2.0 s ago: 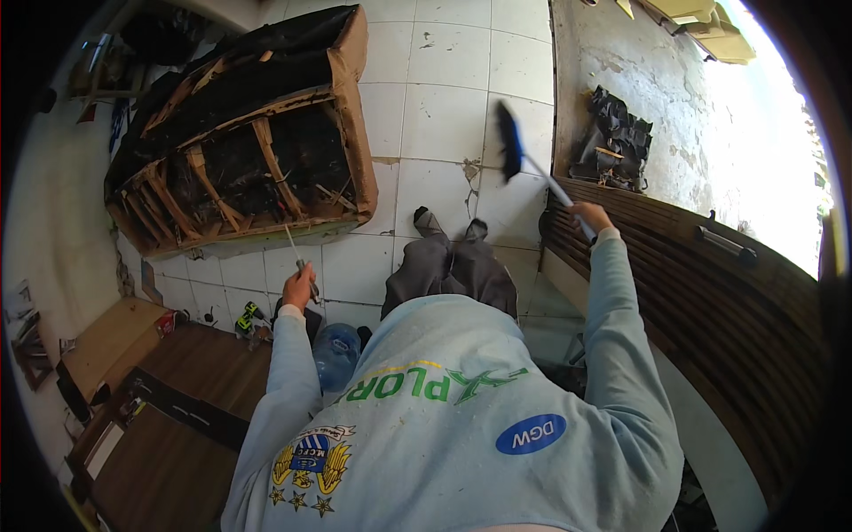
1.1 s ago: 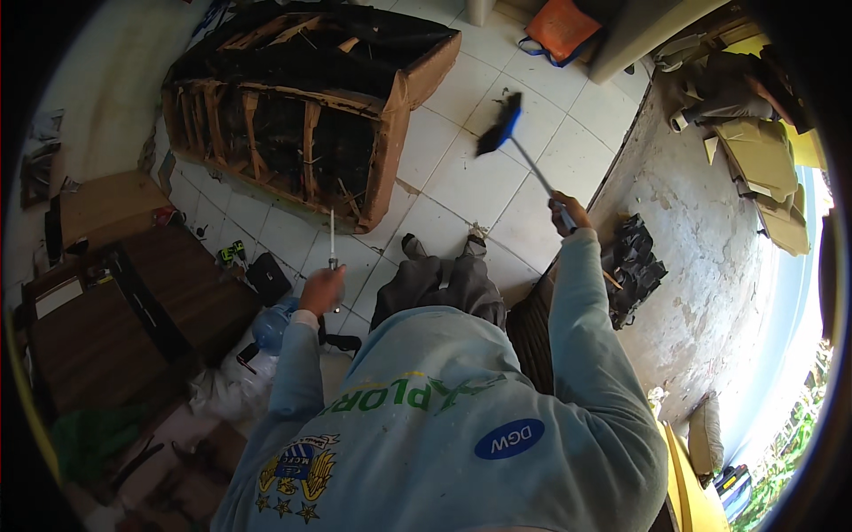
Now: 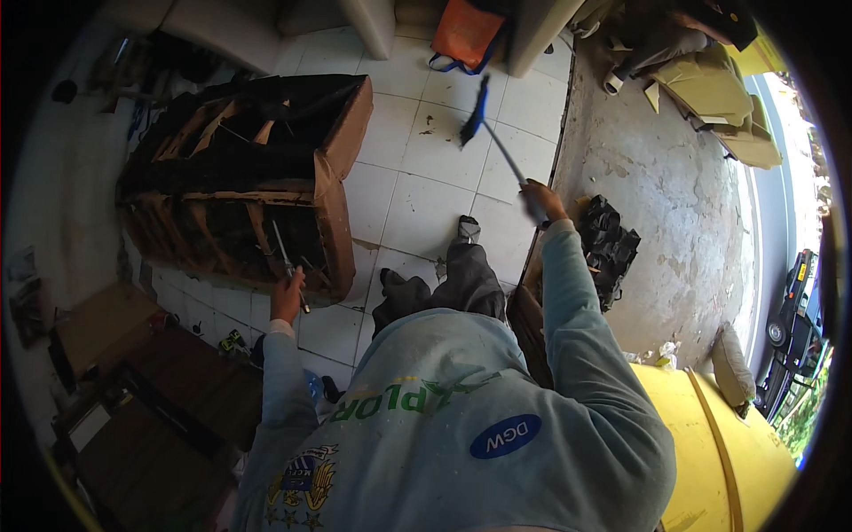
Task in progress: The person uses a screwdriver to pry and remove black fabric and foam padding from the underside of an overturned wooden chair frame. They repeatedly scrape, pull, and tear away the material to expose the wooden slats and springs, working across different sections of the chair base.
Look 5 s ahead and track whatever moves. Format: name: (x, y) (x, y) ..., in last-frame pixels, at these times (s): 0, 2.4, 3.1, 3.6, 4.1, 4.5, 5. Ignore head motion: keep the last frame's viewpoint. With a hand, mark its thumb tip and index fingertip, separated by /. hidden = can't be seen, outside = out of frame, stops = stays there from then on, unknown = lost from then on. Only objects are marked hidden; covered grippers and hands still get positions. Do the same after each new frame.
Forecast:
long screwdriver with black handle: (286, 259) hidden hidden hidden hidden hidden (339, 91)
left hand: (300, 267)/(303, 282) (358, 251)/(360, 258) (360, 272)/(370, 279) (341, 251)/(350, 257) (361, 258)/(371, 264) (367, 253)/(379, 258) (357, 244)/(367, 251)

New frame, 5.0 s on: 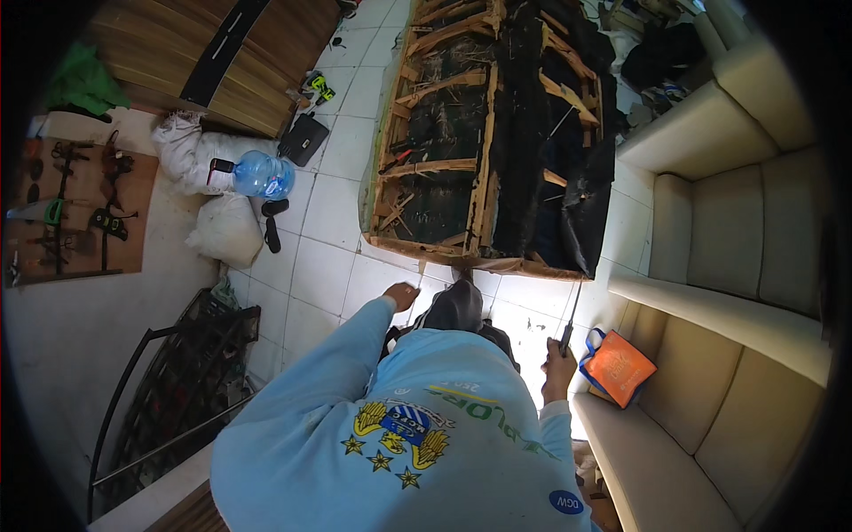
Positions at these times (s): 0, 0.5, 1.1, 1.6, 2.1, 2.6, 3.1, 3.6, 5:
long screwdriver with black handle: (571, 321) (549, 275) (569, 158) (571, 172) (568, 170) (569, 169) (574, 172) stops
zigzag metal spring: hidden hidden hidden hidden hidden (405, 95) (412, 120) (423, 121) hidden
left hand: (421, 293)/(415, 295) (480, 244)/(466, 229) (482, 205)/(467, 204) (488, 205)/(478, 205) (475, 200)/(469, 199) (413, 93)/(409, 96) (410, 117)/(419, 122) (422, 122)/(400, 127) (414, 93)/(406, 100)
right hand: (553, 339)/(551, 345) (541, 298)/(540, 303) (558, 165)/(566, 174) (560, 174)/(571, 184) (556, 172)/(565, 182) (556, 176)/(565, 185) (563, 181)/(572, 189) stops

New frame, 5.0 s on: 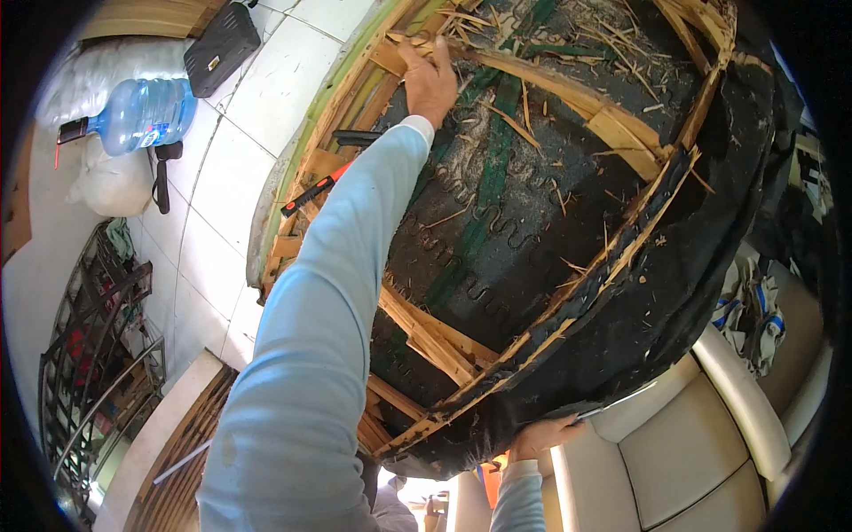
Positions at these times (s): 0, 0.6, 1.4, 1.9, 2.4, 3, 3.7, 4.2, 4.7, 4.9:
long screwdriver with black handle: (602, 408) (597, 418) (599, 404) (598, 394) (596, 381) (525, 432) (458, 472) (447, 481) (431, 480) (423, 481)
zigzag metal spring: hidden (413, 123) (385, 75) (435, 91) stops
black fabric sheet: (652, 293) (652, 293) (652, 293) (652, 293) (587, 328) (566, 344) (529, 325) (524, 307) (534, 399) (519, 378)
left hand: (442, 44)/(417, 44) (370, 95)/(407, 111) (400, 107)/(410, 103) (512, 389)/(501, 347) (570, 378)/(549, 362) (583, 384)/(548, 366) (506, 367)/(484, 348) (477, 362)/(468, 352) (480, 458)/(498, 435) (462, 448)/(467, 420)
right hand: (578, 416)/(583, 418) (582, 417)/(584, 414) (569, 413)/(576, 416) (572, 399)/(574, 403) (565, 391)/(564, 392) (500, 442)/(498, 436) (437, 480)/(428, 474) (423, 490)/(413, 485) (411, 490)/(400, 487) (399, 491)/(391, 488)

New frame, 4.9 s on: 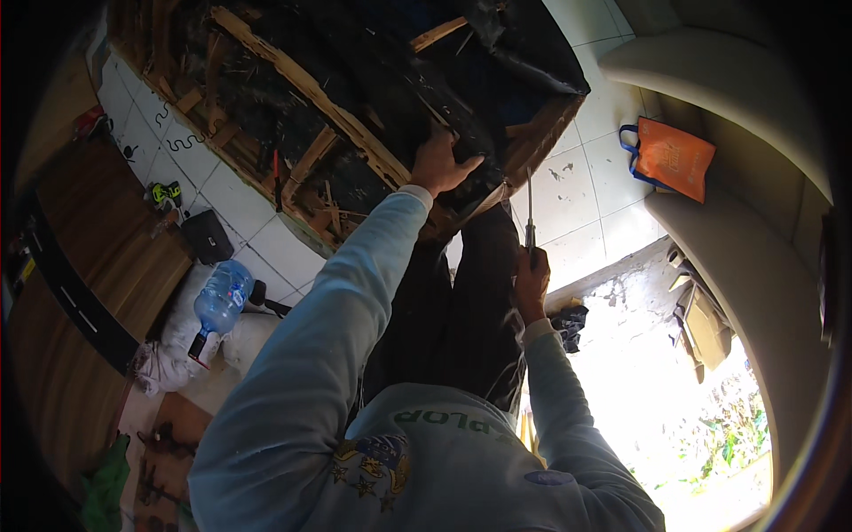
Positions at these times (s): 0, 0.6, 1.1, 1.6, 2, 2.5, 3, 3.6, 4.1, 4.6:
long screwdriver with black handle: (530, 219) (508, 107) (529, 115) (500, 195) (510, 202) (479, 215) (513, 146) outside (427, 8) (421, 12)
black fabric sheet: (386, 86) (396, 84) (390, 83) (396, 97) (395, 107) (393, 120) (354, 66) (328, 45) (328, 29) (321, 27)
left hand: (478, 156)/(454, 140) (473, 169)/(456, 149) (461, 161)/(451, 150) (451, 192)/(455, 182) (488, 191)/(479, 181) (444, 206)/(441, 200) (341, 53)/(335, 60) outside/(304, 6) outside outside
right hand: (520, 247)/(522, 256) (495, 124)/(500, 126) (495, 142)/(495, 140) (467, 216)/(468, 215) (475, 215)/(475, 222) (442, 240)/(444, 236) (480, 185)/(492, 182) (411, 23)/(429, 28) (411, 34)/(430, 36) (411, 37)/(428, 40)

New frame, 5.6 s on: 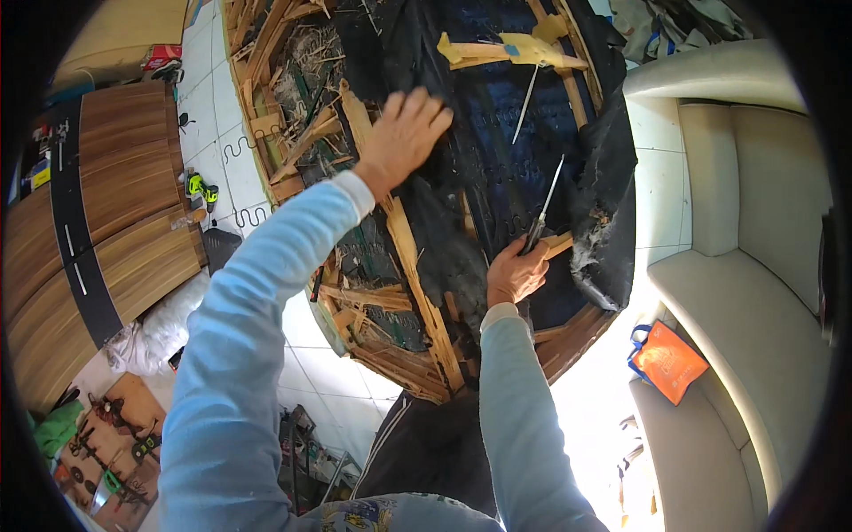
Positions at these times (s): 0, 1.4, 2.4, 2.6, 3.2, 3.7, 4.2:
long screwdriver with black handle: (543, 211) (548, 213) (549, 208) (546, 201) (590, 315) (425, 394) (310, 329)
black fabric sheet: (433, 180) (412, 145) (380, 182) stops
left hand: (425, 127)/(448, 105) (403, 42)/(390, 46) (421, 346)/(395, 321) (398, 411)/(389, 403) (378, 470)/(384, 472) (295, 440)/(299, 438) (256, 425)/(253, 419)
right hand: (522, 237)/(536, 243) (526, 237)/(538, 245) (530, 233)/(545, 237) (527, 227)/(542, 232) (569, 340)/(590, 333) (433, 414)/(450, 408) (319, 352)/(336, 352)

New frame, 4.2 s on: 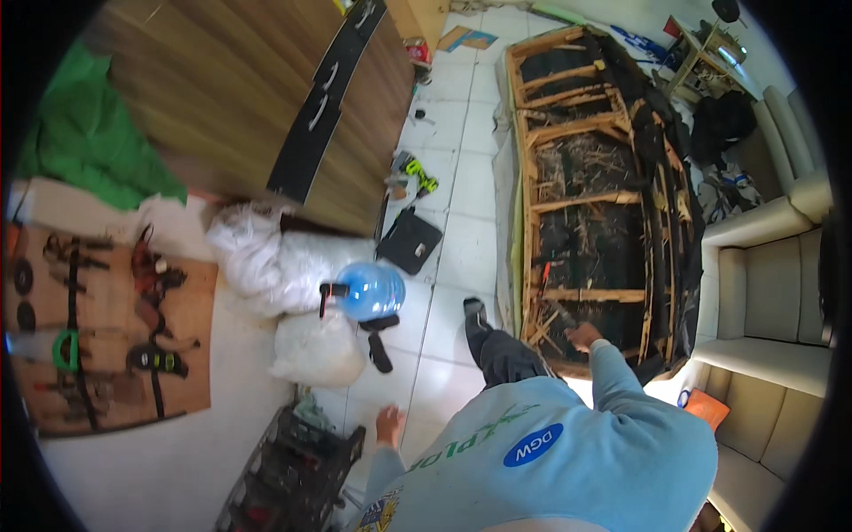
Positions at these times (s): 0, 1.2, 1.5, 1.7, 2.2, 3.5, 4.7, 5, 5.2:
long screwdriver with black handle: (567, 318) hidden hidden (532, 57) (530, 71) (578, 5) (620, 30) (601, 17) hidden
left hand: (405, 413)/(401, 406) (403, 93)/(402, 98) (398, 122)/(396, 124) (401, 96)/(399, 98) (441, 15)/(440, 19) (583, 7)/(576, 12) (616, 30)/(612, 31) (599, 16)/(593, 15) (568, 15)/(562, 15)
right hand: (568, 336)/(575, 341) (552, 196)/(559, 209) (534, 112)/(543, 125) (526, 60)/(534, 70) (523, 68)/(528, 79) outside/(575, 8) (543, 27)/(539, 32) (591, 36)/(591, 40) (596, 37)/(596, 42)

